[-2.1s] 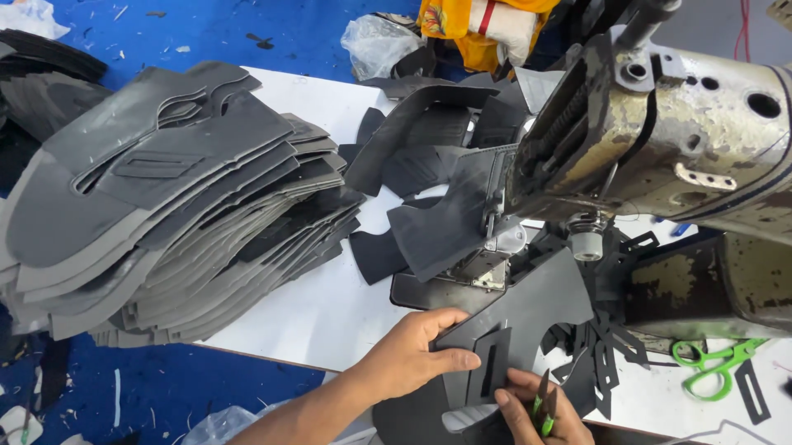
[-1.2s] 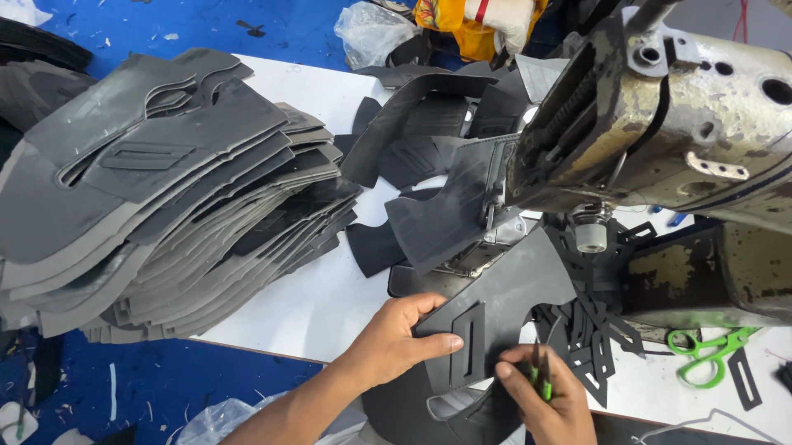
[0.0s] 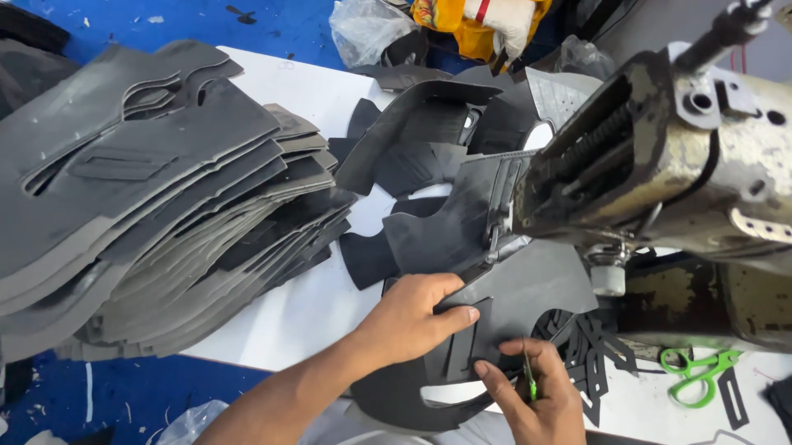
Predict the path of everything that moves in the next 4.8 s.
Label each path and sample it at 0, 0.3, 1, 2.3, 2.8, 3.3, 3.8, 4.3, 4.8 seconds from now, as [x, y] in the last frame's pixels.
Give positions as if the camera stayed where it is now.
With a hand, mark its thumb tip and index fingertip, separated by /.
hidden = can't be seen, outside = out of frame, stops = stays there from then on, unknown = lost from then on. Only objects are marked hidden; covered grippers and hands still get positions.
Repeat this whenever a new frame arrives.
green-handled thread snips: [528, 378] [527, 357] [530, 290] [543, 269] [490, 352] [454, 408] [436, 345] [417, 306] [396, 262]
dark grey shoe upper: [476, 328] [478, 307] [464, 278] [443, 260] [482, 246] stops
dark grey shoe upper: [460, 198] [460, 198] [460, 198] [460, 198] [460, 198] [314, 125] [418, 65] [374, 78] [404, 83]
black slotted trim piece: [463, 337] [462, 313] [469, 269] [474, 223] [452, 219] stops
left hand: [475, 315]/[457, 311] [475, 286]/[457, 286] [479, 246]/[463, 234] [466, 227]/[472, 187] [456, 238]/[440, 196] [404, 211]/[380, 220] [395, 159]/[385, 140] [372, 190]/[370, 181] [374, 196]/[372, 177]
right hand: [484, 369]/[505, 356] [481, 347]/[500, 330] [485, 286]/[500, 279] [519, 251]/[531, 247] unknown

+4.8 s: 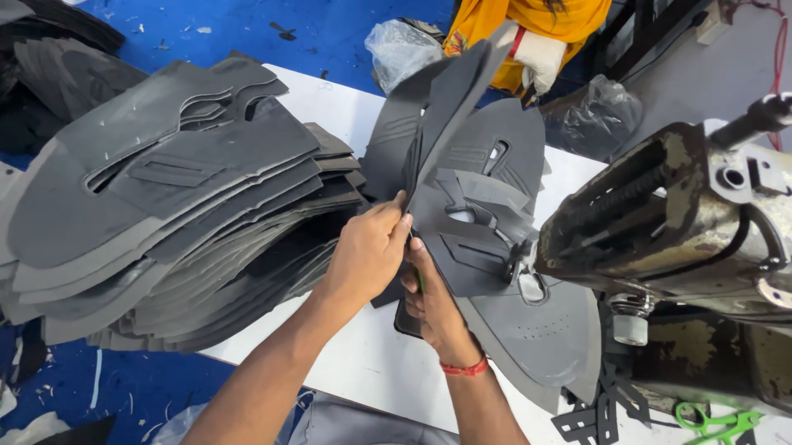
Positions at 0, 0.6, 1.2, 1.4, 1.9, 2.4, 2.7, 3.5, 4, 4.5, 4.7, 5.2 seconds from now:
green-handled thread snips: [420, 279] [444, 355] [554, 339] [557, 334] [560, 305] [610, 353] [531, 347] [564, 324] [569, 295] [584, 295] [586, 303] [592, 323]
dark grey shoe upper: [501, 274] [510, 277] [480, 284] [483, 283] [480, 259] [458, 236] [451, 296] [475, 308] [478, 289] [451, 269] [453, 257] [488, 254]
dark grey shoe upper: [445, 111] [431, 96] [431, 96] [431, 96] hidden hidden hidden hidden hidden hidden hidden hidden
black slotted trim piece: [476, 255] [480, 272] [483, 291] [486, 288] [499, 250] hidden hidden hidden hidden hidden hidden hidden
left hand: [406, 215]/[405, 196] [498, 242]/[497, 198] [495, 307]/[462, 247] [495, 307]/[464, 251] [495, 259]/[473, 217] [487, 288]/[471, 304] [518, 423]/[524, 418] [488, 288]/[481, 246] [493, 257]/[486, 215] [508, 229]/[535, 200] [514, 224]/[536, 208] [507, 304]/[490, 271]
right hand: [417, 243]/[401, 263] [426, 345]/[450, 303] [523, 327]/[539, 298] [524, 322]/[542, 294] [532, 292]/[543, 270] [580, 318]/[598, 300] [504, 345]/[540, 297] [535, 311]/[549, 284] [542, 274]/[543, 265] [570, 291]/[572, 268] [572, 275]/[579, 260] [563, 304]/[585, 309]

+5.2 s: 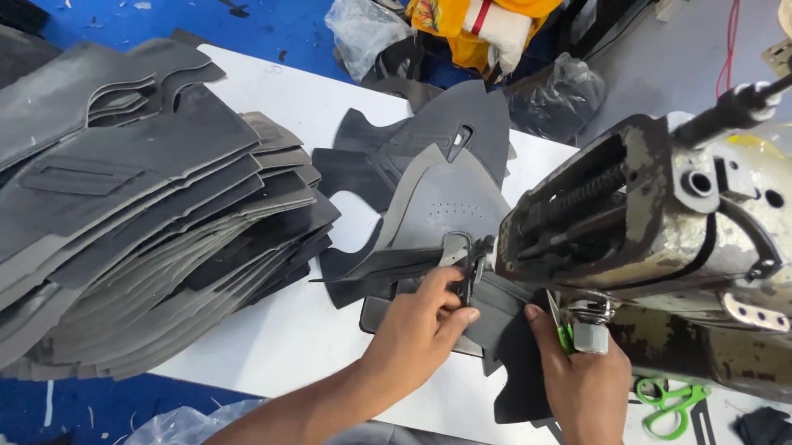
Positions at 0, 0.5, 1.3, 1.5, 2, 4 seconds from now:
green-handled thread snips: [562, 331] [535, 374] [538, 343] [540, 323] [558, 309] hidden
dark grey shoe upper: [458, 260] [469, 284] [457, 283] [451, 270] [454, 244] [443, 224]
dark grey shoe upper: [68, 161] [68, 161] [68, 161] [68, 161] [68, 161] [436, 409]
left hand: [476, 318]/[459, 281] [461, 291]/[459, 280] [451, 302]/[456, 242] [454, 284]/[459, 226] [458, 246]/[471, 194] [394, 422]/[398, 388]
right hand: [533, 313]/[555, 316] [503, 356]/[520, 324] [510, 325]/[520, 304] [512, 305]/[519, 290] [537, 286]/[531, 293] [590, 435]/[565, 428]

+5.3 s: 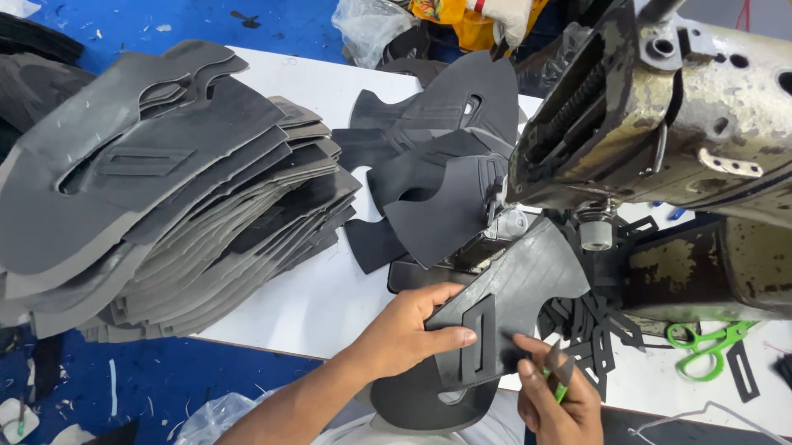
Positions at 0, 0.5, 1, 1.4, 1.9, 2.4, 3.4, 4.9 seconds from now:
green-handled thread snips: [554, 376] [529, 368] [516, 337] [518, 306] [521, 269] [522, 256] hidden hidden
dark grey shoe upper: [445, 198] [445, 198] [445, 198] [445, 198] [445, 198] [445, 198] [445, 198] [337, 96]
dark grey shoe upper: [489, 328] [490, 322] [469, 297] [457, 275] [450, 270] [434, 259] [480, 226] [472, 226]
black slotted trim piece: [478, 337] [475, 332] [459, 299] [454, 269] [455, 247] [452, 222] [450, 194] [441, 204]
left hand: [472, 338]/[484, 304] [475, 325]/[469, 288] [466, 270]/[448, 276] [465, 238]/[456, 243] [479, 235]/[457, 189] [474, 235]/[472, 175] [453, 212]/[431, 185] [359, 193]/[370, 169]
right hand: [524, 367]/[520, 344] [490, 368]/[494, 336] [477, 338]/[483, 304] [476, 303]/[483, 275] [482, 272]/[488, 259] [482, 251]/[503, 248] [463, 427]/[463, 422] [392, 231]/[375, 241]

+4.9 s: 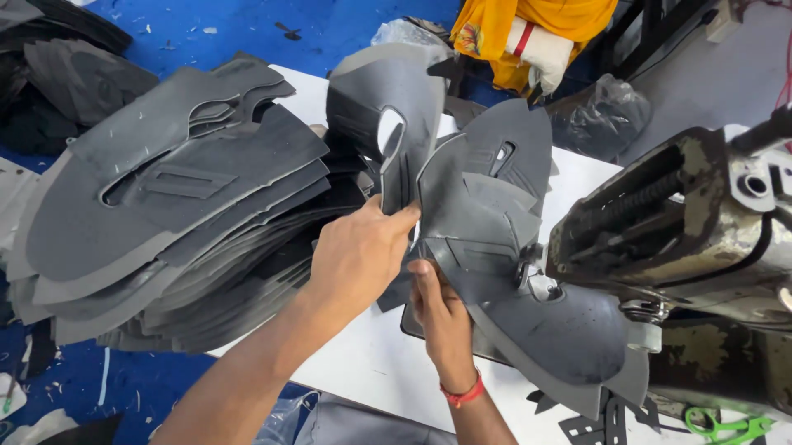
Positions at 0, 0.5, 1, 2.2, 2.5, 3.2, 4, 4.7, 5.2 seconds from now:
green-handled thread snips: hidden [415, 333] [579, 335] [567, 335] [569, 311] [554, 341] [574, 335] [576, 304] [592, 318]
dark grey shoe upper: [390, 124] [480, 65] [407, 92] hidden hidden hidden hidden hidden hidden
dark grey shoe upper: [514, 278] [514, 278] [489, 306] [500, 298] [491, 278] [464, 289] [487, 303] [472, 271] [512, 239]
left hand: [404, 230]/[417, 206] [430, 149]/[450, 89] [513, 299]/[511, 264] [513, 295]/[504, 233] [501, 262]/[508, 213] [506, 378]/[496, 368] [497, 286]/[497, 241] [516, 235]/[532, 203] [516, 233]/[525, 214]
right hand: [427, 266]/[407, 273] [387, 334]/[399, 313] [538, 319]/[553, 291] [529, 317]/[546, 290] [537, 292]/[542, 283] [518, 332]/[541, 293] [538, 321]/[551, 295] [553, 289]/[560, 288] [585, 285]/[597, 270]

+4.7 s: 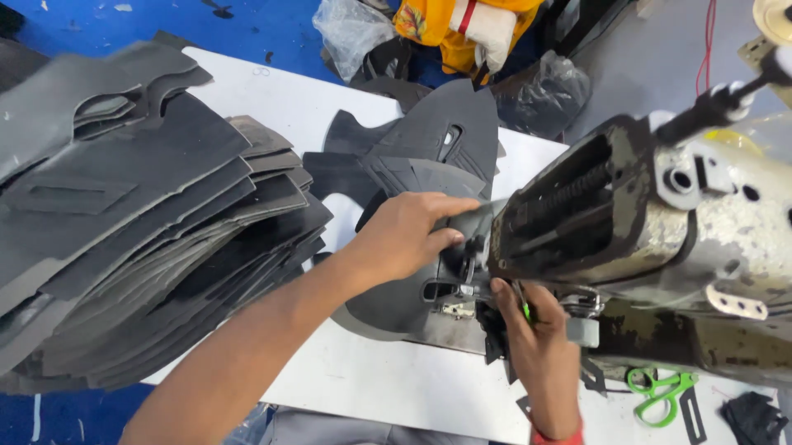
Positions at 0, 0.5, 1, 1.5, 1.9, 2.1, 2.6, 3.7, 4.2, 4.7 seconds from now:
green-handled thread snips: [523, 304] [539, 317] [555, 331] [499, 365] [520, 353] [532, 334] [535, 307] hidden [599, 305] hidden
dark grey shoe upper: [421, 278] [458, 245] [454, 262] [451, 298] [449, 288] [449, 283] [448, 250] [453, 222] stops
dark grey shoe upper: [59, 179] [59, 179] [59, 179] hidden hidden hidden hidden hidden hidden [132, 305]
left hand: [462, 240]/[477, 206] [460, 240]/[467, 220] [466, 307]/[452, 281] [450, 294]/[447, 270] [436, 320]/[438, 252] [438, 303]/[446, 239] [444, 262]/[458, 205] unknown
right hand: [501, 291]/[508, 288] [530, 286]/[541, 271] [529, 315]/[551, 301] [464, 357]/[482, 326] [490, 343]/[503, 315] [502, 321]/[513, 297] [505, 287]/[510, 284] [535, 297]/[542, 298] [573, 309]/[575, 300] [560, 284]/[570, 282]

